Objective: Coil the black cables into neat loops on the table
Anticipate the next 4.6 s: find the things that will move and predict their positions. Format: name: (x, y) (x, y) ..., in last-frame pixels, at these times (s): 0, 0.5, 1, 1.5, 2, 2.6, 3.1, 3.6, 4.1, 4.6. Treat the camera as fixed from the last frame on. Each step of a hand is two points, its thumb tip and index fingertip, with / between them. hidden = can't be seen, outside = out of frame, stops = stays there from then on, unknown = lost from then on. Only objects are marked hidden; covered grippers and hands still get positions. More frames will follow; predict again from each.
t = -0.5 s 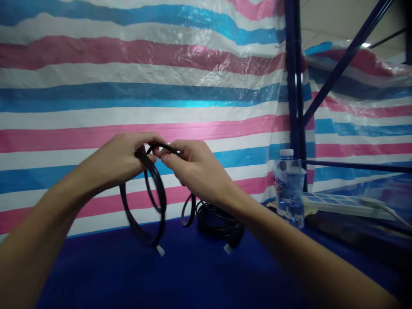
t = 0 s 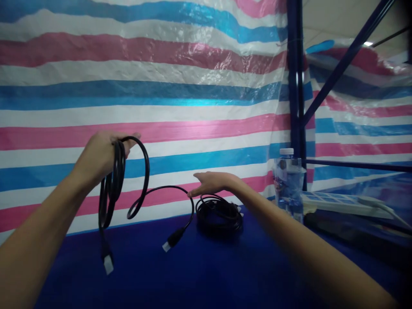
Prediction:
short black cable with plugs: (126, 180) (144, 182) (159, 194) (168, 172) (171, 185) (179, 179) (184, 142) (178, 153) (183, 187) (176, 216)
left hand: (142, 139)/(125, 155) (163, 160)/(166, 147) (158, 166)/(154, 173) (157, 130)/(155, 150) (179, 138)/(166, 155) (173, 152)/(166, 160) (174, 142)/(173, 149) (162, 137)/(170, 152) (179, 184)/(172, 184) (174, 209)/(175, 204)
right hand: (189, 197)/(196, 185) (178, 161)/(177, 167) (165, 170)/(166, 174) (176, 140)/(171, 157) (176, 152)/(176, 156) (178, 152)/(181, 159) (196, 132)/(189, 132) (192, 148)/(185, 148) (202, 200)/(198, 203) (171, 207)/(175, 208)

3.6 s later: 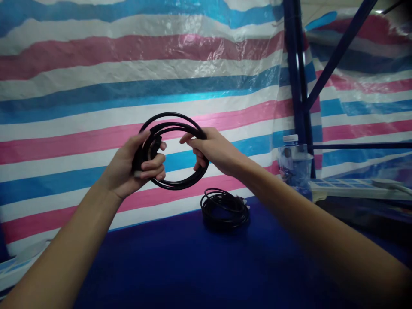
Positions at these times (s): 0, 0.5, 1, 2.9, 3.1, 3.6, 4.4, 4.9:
short black cable with plugs: (174, 150) (183, 184) (181, 214) (225, 206) (222, 205) (221, 201) (228, 204) (228, 201)
left hand: (155, 135)/(165, 150) (178, 181)/(172, 182) (178, 206)/(178, 202) unknown
right hand: (188, 144)/(181, 144) (203, 195)/(199, 199) (174, 205)/(178, 205) (217, 199)/(219, 196) (218, 201)/(219, 197) (222, 190)/(224, 191) (228, 194)/(227, 193) (233, 192)/(225, 199)

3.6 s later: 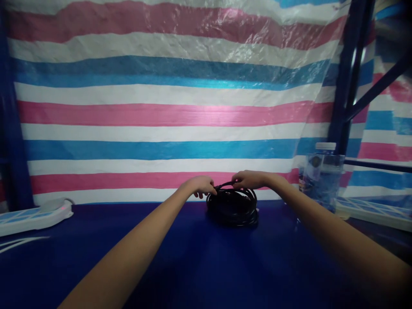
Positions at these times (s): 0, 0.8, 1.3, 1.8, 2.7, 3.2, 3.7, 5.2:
short black cable with plugs: (232, 197) (239, 202) (239, 200) (234, 202) (234, 202) (237, 201) (206, 150) (98, 200)
long coiled black cable: (233, 215) (233, 215) (233, 215) (233, 215) (233, 215) (233, 215) (233, 215) (236, 207)
left hand: (218, 195)/(213, 193) (229, 196)/(219, 193) (225, 201)/(223, 192) (227, 189)/(223, 173) (183, 182)/(183, 190) (243, 217)/(239, 216) (208, 121)/(208, 137) (68, 163)/(66, 177)
right hand: (234, 187)/(235, 189) (239, 192)/(238, 191) (245, 192)/(235, 196) (236, 184)/(233, 186) unknown

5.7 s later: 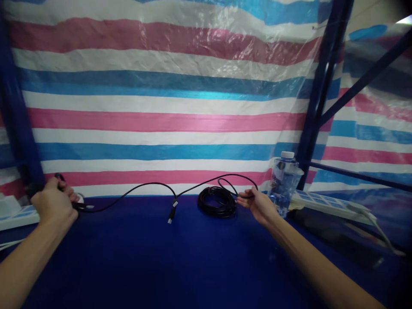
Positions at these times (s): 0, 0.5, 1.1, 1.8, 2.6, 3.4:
short black cable with plugs: (130, 199) (147, 200) (158, 220) (122, 181) (150, 196) (146, 206)
right hand: (246, 189)/(246, 191) (220, 203)/(224, 199) (198, 230)/(187, 218) (201, 232)/(194, 219) (259, 175)/(262, 167) (125, 280)/(138, 269)

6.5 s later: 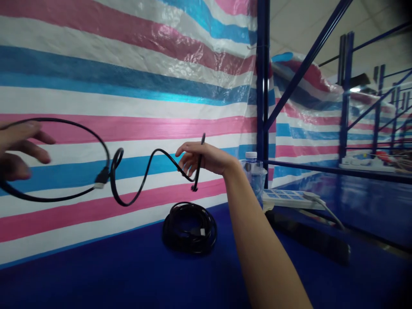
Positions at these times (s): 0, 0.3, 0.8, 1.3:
short black cable with plugs: (119, 180) (99, 165) (94, 165) (122, 142)
right hand: (183, 150)/(177, 158) (192, 157)/(184, 153) (201, 110)/(197, 117) (111, 127)/(125, 140)

